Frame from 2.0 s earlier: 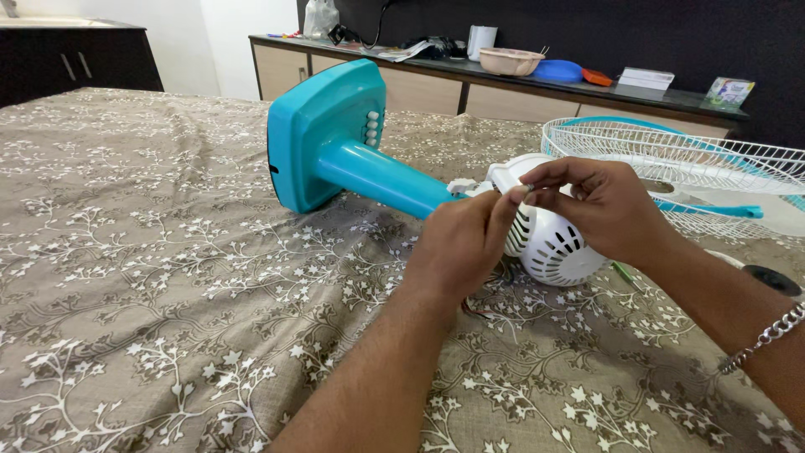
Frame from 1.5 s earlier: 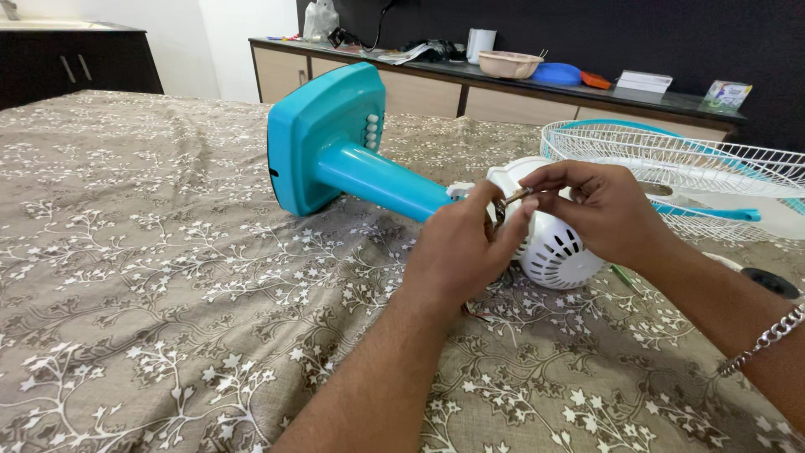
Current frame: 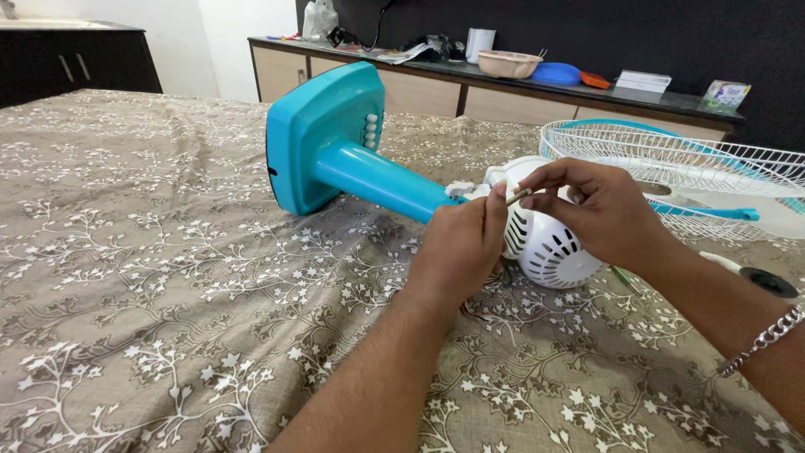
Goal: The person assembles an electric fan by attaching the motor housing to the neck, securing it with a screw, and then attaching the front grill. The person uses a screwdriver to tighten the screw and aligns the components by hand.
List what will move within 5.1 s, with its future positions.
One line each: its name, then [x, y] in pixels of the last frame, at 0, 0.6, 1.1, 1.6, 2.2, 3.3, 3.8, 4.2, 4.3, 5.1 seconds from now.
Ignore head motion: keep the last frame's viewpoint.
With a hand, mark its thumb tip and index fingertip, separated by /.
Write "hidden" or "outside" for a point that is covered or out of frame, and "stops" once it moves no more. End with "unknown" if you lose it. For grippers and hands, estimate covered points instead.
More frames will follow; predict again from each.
long metal bolt: [518, 196] [528, 196] [567, 203] [608, 210] [594, 198] [483, 183] [478, 199] [467, 210] stops
left hand: [502, 190]/[500, 233] [517, 202]/[502, 219] [505, 179]/[502, 146] [608, 224]/[608, 198] [541, 144]/[473, 123] [438, 194]/[437, 200] stops
right hand: [534, 203]/[525, 189] [533, 201]/[527, 186] [669, 169]/[667, 167] [659, 190]/[614, 234] [640, 186]/[617, 212] [510, 168]/[493, 179] [493, 184]/[481, 193] [477, 194]/[471, 201] [478, 195]/[475, 203] [473, 199]/[472, 201]

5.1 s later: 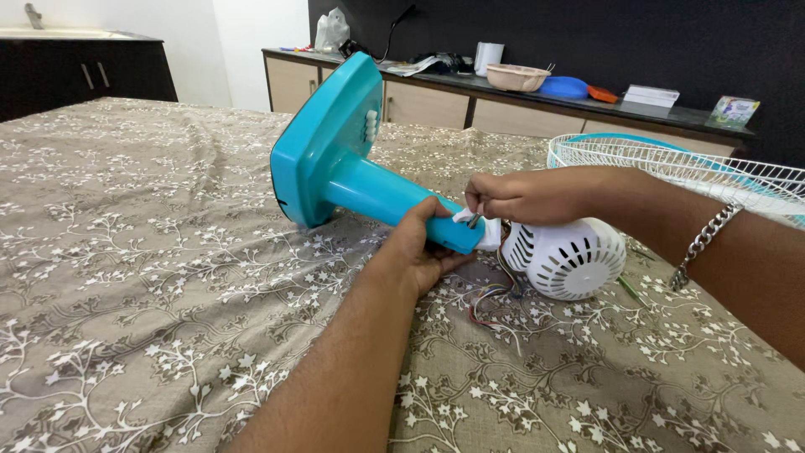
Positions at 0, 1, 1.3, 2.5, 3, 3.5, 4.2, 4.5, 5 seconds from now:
left hand: [444, 206]/[453, 214] [472, 209]/[461, 211] [480, 209]/[452, 211] [487, 217]/[421, 218] [491, 218]/[419, 218] [490, 223]/[420, 221] [488, 219]/[418, 221] [489, 221]/[419, 221] [483, 207]/[416, 222]
right hand: [485, 210]/[483, 212] [495, 184]/[511, 172] [497, 182]/[513, 173] [478, 213]/[471, 185] [477, 223]/[484, 205] [478, 226]/[490, 209] [479, 226]/[466, 206] [475, 220]/[479, 205] [495, 171]/[502, 179]

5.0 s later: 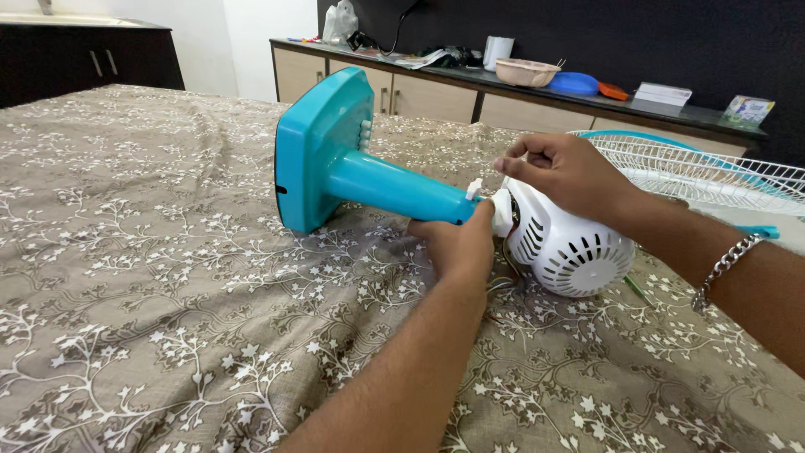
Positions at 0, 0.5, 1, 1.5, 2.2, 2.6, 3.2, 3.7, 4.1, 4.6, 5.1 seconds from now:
teal fan base and neck: [347, 172] [343, 172] [350, 155] [357, 164] [402, 87] [415, 79] [428, 173] [393, 202] [383, 175] [361, 148] [330, 141]
white fan motor housing: [570, 239] [569, 232] [573, 238] [575, 235] [592, 244] [589, 246] [590, 255] [580, 253] [585, 242] [585, 240] [575, 251]
left hand: [488, 203]/[420, 216] [480, 190]/[427, 222] [484, 199]/[421, 204] [490, 190]/[428, 209] [508, 201]/[443, 163] [494, 212]/[421, 150] [463, 217]/[427, 185] [471, 205]/[440, 191] [474, 169]/[453, 169] [475, 140]/[452, 157] [452, 154]/[441, 171]
right hand: [500, 166]/[507, 174] [548, 124]/[544, 135] [543, 169]/[547, 187] [567, 155]/[558, 186] [516, 200]/[501, 178] [509, 213]/[502, 190] [498, 198]/[493, 187] [494, 197]/[495, 186] [533, 153]/[526, 157] [546, 160]/[522, 160] [536, 138]/[537, 132]

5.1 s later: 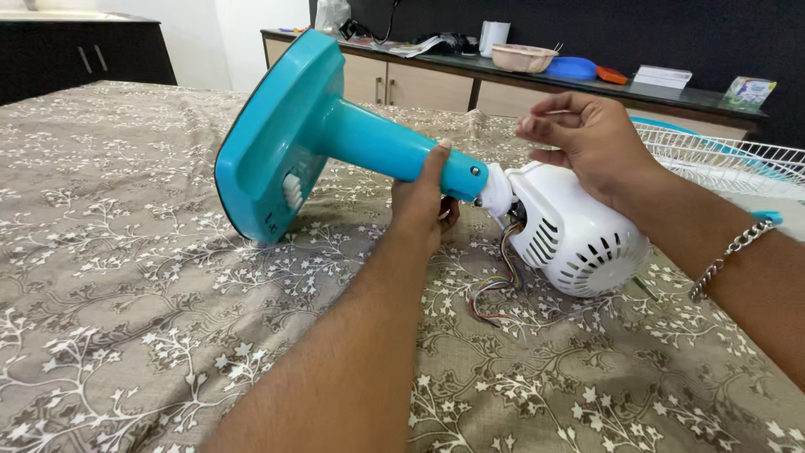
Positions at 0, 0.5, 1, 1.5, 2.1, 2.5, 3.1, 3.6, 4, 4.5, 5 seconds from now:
left hand: [447, 142]/[437, 161] [447, 150]/[438, 153] [446, 160]/[422, 158] [446, 159]/[432, 158] [446, 159]/[433, 159] [446, 158]/[434, 154] [446, 159]/[434, 157] [446, 160]/[431, 159] [477, 179]/[436, 159] [443, 159]/[429, 157] [432, 152]/[429, 155]
right hand: [533, 124]/[535, 118] [508, 161]/[486, 147] [498, 168]/[489, 155] [494, 167]/[485, 156] [489, 178]/[483, 166] [484, 179]/[475, 159] [478, 181]/[480, 169] [477, 179]/[477, 167] [485, 170]/[486, 159] [470, 220]/[479, 207] [448, 312]/[424, 283]

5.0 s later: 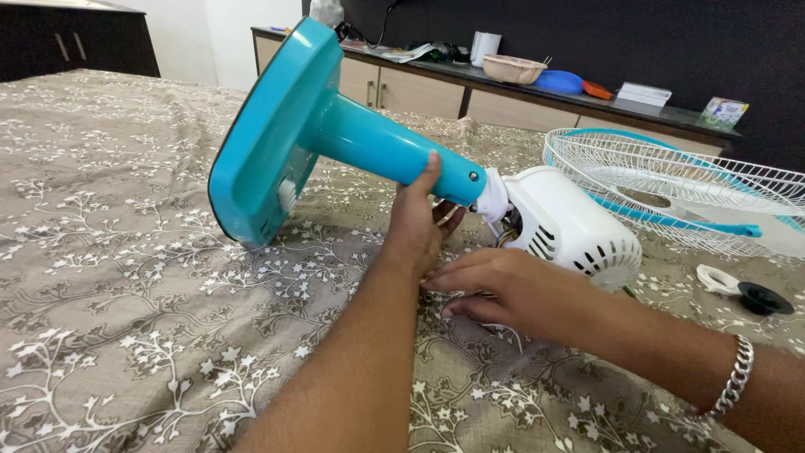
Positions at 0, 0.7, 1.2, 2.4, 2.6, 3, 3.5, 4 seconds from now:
right hand: [448, 317]/[423, 288] [451, 317]/[435, 307] [467, 319]/[442, 315] [485, 188]/[496, 157] [484, 187]/[496, 158] [480, 186]/[491, 161] [487, 188]/[477, 165] [484, 187]/[482, 174]

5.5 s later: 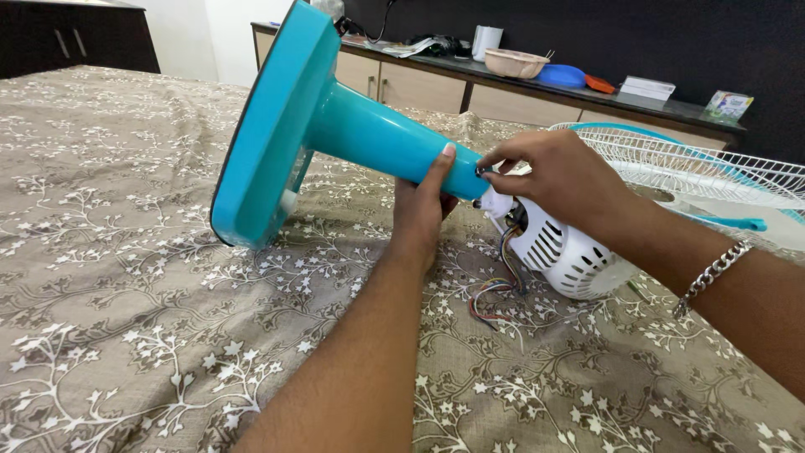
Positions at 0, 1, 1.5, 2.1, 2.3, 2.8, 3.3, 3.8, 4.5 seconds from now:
right hand: [489, 184]/[482, 166] [484, 183]/[489, 152] [475, 191]/[481, 150] [486, 183]/[490, 173] [481, 182]/[494, 180] [486, 184]/[482, 169] [489, 185]/[483, 156] [472, 189]/[474, 152] [482, 185]/[473, 156]

